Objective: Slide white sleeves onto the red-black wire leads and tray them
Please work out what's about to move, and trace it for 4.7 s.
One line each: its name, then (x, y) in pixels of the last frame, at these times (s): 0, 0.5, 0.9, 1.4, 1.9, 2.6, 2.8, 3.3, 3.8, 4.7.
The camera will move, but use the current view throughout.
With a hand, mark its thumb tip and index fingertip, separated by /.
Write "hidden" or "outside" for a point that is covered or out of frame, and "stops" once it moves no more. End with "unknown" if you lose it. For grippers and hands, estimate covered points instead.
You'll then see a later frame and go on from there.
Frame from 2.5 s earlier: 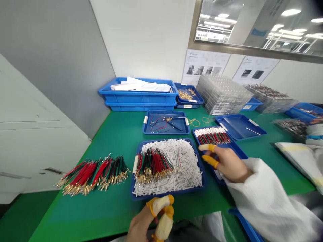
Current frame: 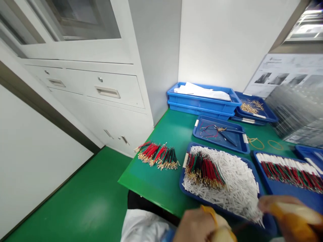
red-black-green wire lead: hidden hidden (147, 145) (160, 156) (215, 207) (231, 203) (234, 206) (235, 209) (240, 213) (249, 220)
white sleeves: hidden hidden hidden hidden hidden (267, 192) (277, 196) (281, 203) (292, 204) (285, 203)
left hand: (217, 224)/(215, 233) (142, 146)/(140, 144) (144, 152)/(142, 154) (157, 168)/(160, 162) (214, 223)/(224, 221) (234, 219)/(244, 221) (237, 220)/(247, 225) (236, 222)/(248, 229) (239, 226)/(246, 234) (238, 232)/(250, 228)

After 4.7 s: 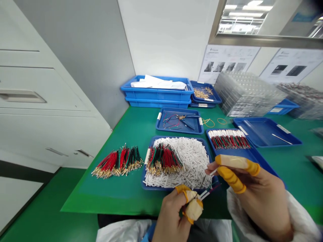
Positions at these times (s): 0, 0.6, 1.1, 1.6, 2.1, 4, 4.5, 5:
red-black-green wire lead: (204, 192) (205, 196) (213, 193) (214, 193) (227, 197) (252, 168) (235, 168) (235, 168)
white sleeves: (213, 172) (208, 183) (214, 190) (211, 190) hidden (248, 172) (239, 179) (239, 179)
left hand: (191, 209)/(199, 201) (195, 211)/(205, 206) (199, 205)/(207, 202) (200, 202)/(207, 216) (212, 204)/(218, 191) (200, 207)/(201, 191) unknown
right hand: (219, 172)/(217, 166) (212, 191)/(207, 180) (221, 189)/(219, 188) (217, 193)/(217, 184) (225, 190)/(226, 193) (245, 163)/(243, 155) (243, 165)/(235, 153) (186, 170)/(183, 163)

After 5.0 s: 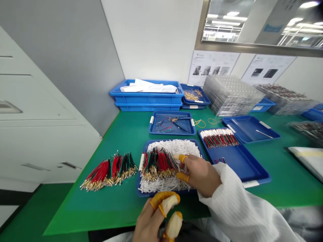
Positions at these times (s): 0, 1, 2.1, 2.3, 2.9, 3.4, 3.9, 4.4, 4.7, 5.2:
red-black-green wire lead: (175, 165) (184, 161) (168, 169) (172, 184) (193, 195) (198, 207) (200, 211) (178, 190) (183, 190) (184, 186)
red-black-green wire lead: (175, 165) (185, 157) stops
right hand: (181, 172)/(178, 166) (197, 169)/(199, 159) (192, 166)/(189, 159) (192, 175)/(190, 172) (207, 190)/(206, 198) (210, 201)/(207, 201) (212, 193)/(207, 190) (199, 176)/(195, 166) (198, 171)/(197, 172) (196, 169)/(194, 170)

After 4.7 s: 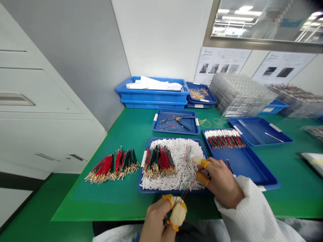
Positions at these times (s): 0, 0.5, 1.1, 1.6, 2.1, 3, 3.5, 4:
red-black-green wire lead: (185, 190) (185, 186) (189, 183) (190, 186) (190, 188) (197, 190) (201, 189) (208, 197)
white sleeves: hidden hidden (209, 163) (212, 165) (201, 180) (212, 170) (226, 163) (218, 177)
left hand: (175, 215)/(177, 225) (175, 212)/(179, 221) (183, 207)/(185, 222) (184, 210)/(187, 224) (186, 211)/(190, 225) (188, 213)/(194, 222) (195, 206)/(199, 219) (198, 215)/(209, 216)
right hand: (200, 171)/(199, 172) (199, 170)/(196, 170) (209, 168)/(212, 157) (209, 172)/(217, 156) (205, 185)/(208, 169) (212, 177)/(213, 172) (225, 179)/(222, 160) (222, 192)/(217, 182)

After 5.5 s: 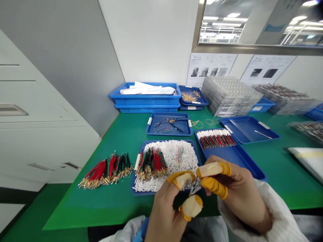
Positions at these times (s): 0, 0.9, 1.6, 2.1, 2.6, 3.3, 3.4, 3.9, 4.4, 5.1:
red-black-green wire lead: (195, 186) (206, 180) (211, 190) (230, 165) (223, 167) stops
red-black-green wire lead: (179, 155) (179, 155) (179, 155) (179, 155) (179, 155) (180, 153) (179, 153) (174, 151) (187, 181) (188, 188)
white sleeves: (195, 186) hidden (207, 198) (228, 169) (228, 176) stops
left hand: (191, 201)/(192, 183) (187, 191)/(195, 196) (195, 209)/(205, 212) (192, 202)/(193, 181) (178, 201)/(184, 196) (156, 201)/(167, 188) (157, 191)/(166, 178) (164, 171)/(169, 165) (182, 204)/(190, 203) (185, 218)/(190, 227)
right hand: (200, 183)/(203, 186) (198, 192)/(205, 183) (215, 181)/(213, 189) (231, 161)/(228, 160) (229, 161)/(224, 148) (182, 150)/(181, 154) (186, 151)/(184, 154) (197, 147)/(192, 138) (189, 184)/(190, 186) (198, 191)/(197, 196)

